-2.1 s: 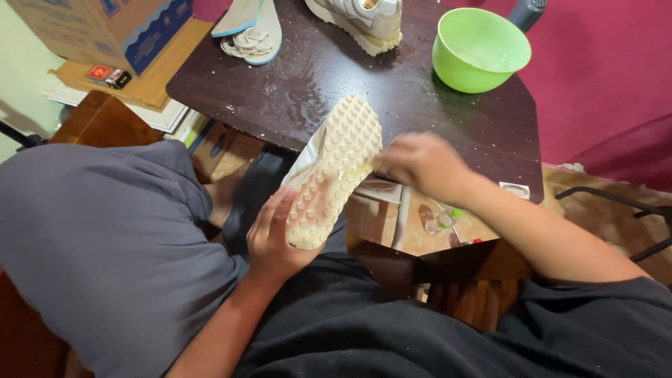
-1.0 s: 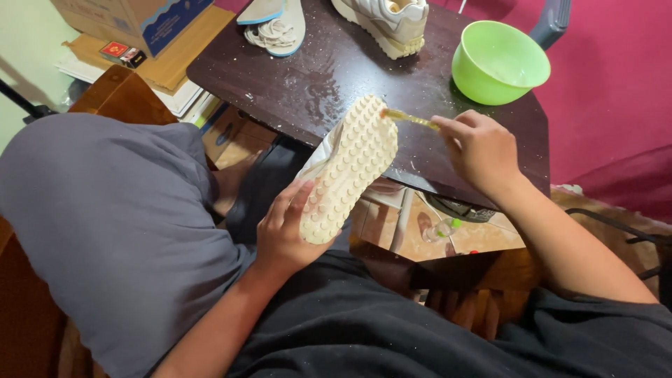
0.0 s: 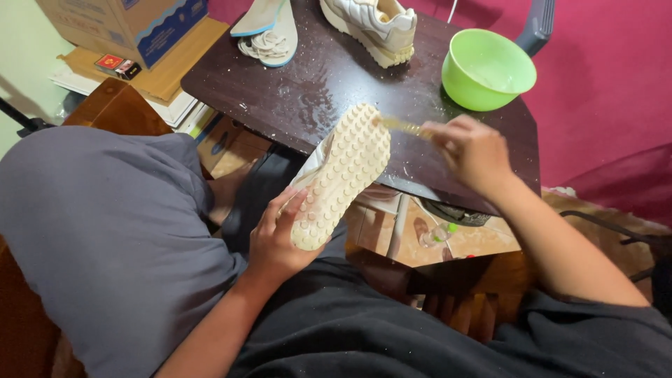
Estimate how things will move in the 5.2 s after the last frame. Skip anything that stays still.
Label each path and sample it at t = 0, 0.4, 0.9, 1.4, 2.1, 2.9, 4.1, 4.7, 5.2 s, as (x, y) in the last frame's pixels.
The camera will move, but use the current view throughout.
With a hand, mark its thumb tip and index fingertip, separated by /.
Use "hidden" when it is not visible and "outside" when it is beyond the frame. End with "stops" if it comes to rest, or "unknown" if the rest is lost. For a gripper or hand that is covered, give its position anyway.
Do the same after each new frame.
white sneaker with cream studded sole: (340, 175) (340, 175) (339, 176) (340, 176) (341, 176) (339, 175) (343, 174) (340, 176) (321, 179)
yellow toothbrush: (414, 129) (398, 147) (418, 122) (418, 123) (432, 116) (414, 128) (380, 181) (348, 119) (356, 147)
left hand: (327, 238)/(304, 194) (324, 238)/(303, 192) (324, 239)/(304, 192) (323, 238)/(303, 192) (324, 239)/(304, 192) (329, 231)/(282, 185) (343, 230)/(295, 187) (336, 233)/(294, 191) (326, 238)/(275, 182)
right hand: (438, 144)/(429, 139) (425, 157)/(408, 150) (441, 138)/(430, 127) (438, 135)/(428, 126) (449, 126)/(439, 119) (434, 141)/(423, 128) (400, 177)/(389, 176) (362, 106)/(369, 107) (368, 144)/(371, 145)

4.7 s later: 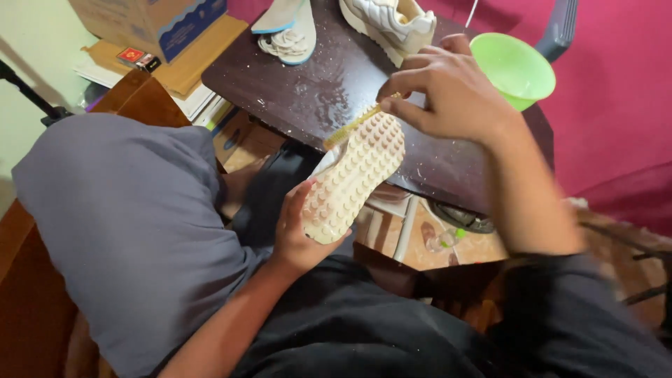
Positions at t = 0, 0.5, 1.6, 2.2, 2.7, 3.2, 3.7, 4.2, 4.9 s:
white sneaker with cream studded sole: (354, 173) (333, 176) (337, 175) (334, 177) (337, 174) (325, 167) (331, 166) stops
yellow toothbrush: (365, 117) (370, 146) (350, 160) (346, 160) (375, 125) (372, 110) (383, 102) (371, 112) (380, 93)
left hand: (346, 230)/(308, 186) (336, 234)/(289, 177) (335, 233)/(295, 182) (331, 234)/(291, 181) (329, 231)/(288, 182) (325, 221)/(280, 181) (324, 218)/(286, 184) (327, 220)/(286, 181) (327, 225)/(285, 181)
right hand: (381, 104)/(386, 106) (382, 143)/(384, 144) (365, 155)/(370, 153) (360, 157)/(362, 155) (381, 115)/(395, 114) (376, 110)/(387, 100) (388, 98)/(393, 94) (375, 107)/(372, 106) (382, 90)/(391, 93)

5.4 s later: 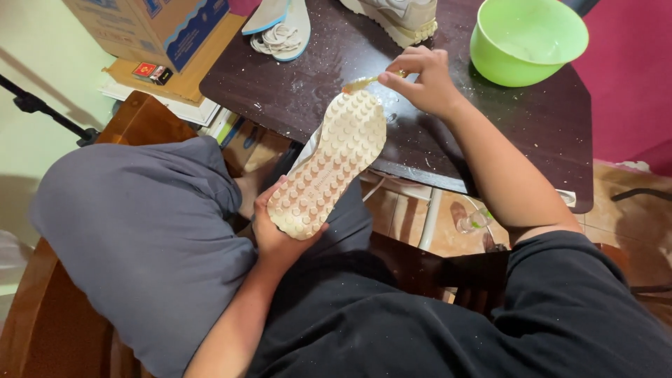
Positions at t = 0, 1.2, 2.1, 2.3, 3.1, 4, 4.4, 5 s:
white sneaker with cream studded sole: (329, 165) (329, 156) (323, 153) (321, 158) (305, 151) (301, 146) (295, 148) (294, 134)
yellow toothbrush: (377, 79) hidden hidden hidden (445, 211) (561, 52) (576, 40) (597, 36)
left hand: (327, 227)/(280, 187) (334, 212)/(279, 180) (327, 208)/(271, 172) (327, 206)/(270, 173) (303, 187)/(265, 179) (298, 206)/(275, 177) (274, 199)/(266, 176) (256, 182)/(278, 160)
right hand: (379, 77)/(387, 84) (370, 234)/(382, 251) (359, 247)/(351, 232) (355, 251)/(350, 240) (434, 201)/(419, 136) (552, 51)/(547, 48) (579, 42)/(571, 38) (594, 32)/(585, 33)

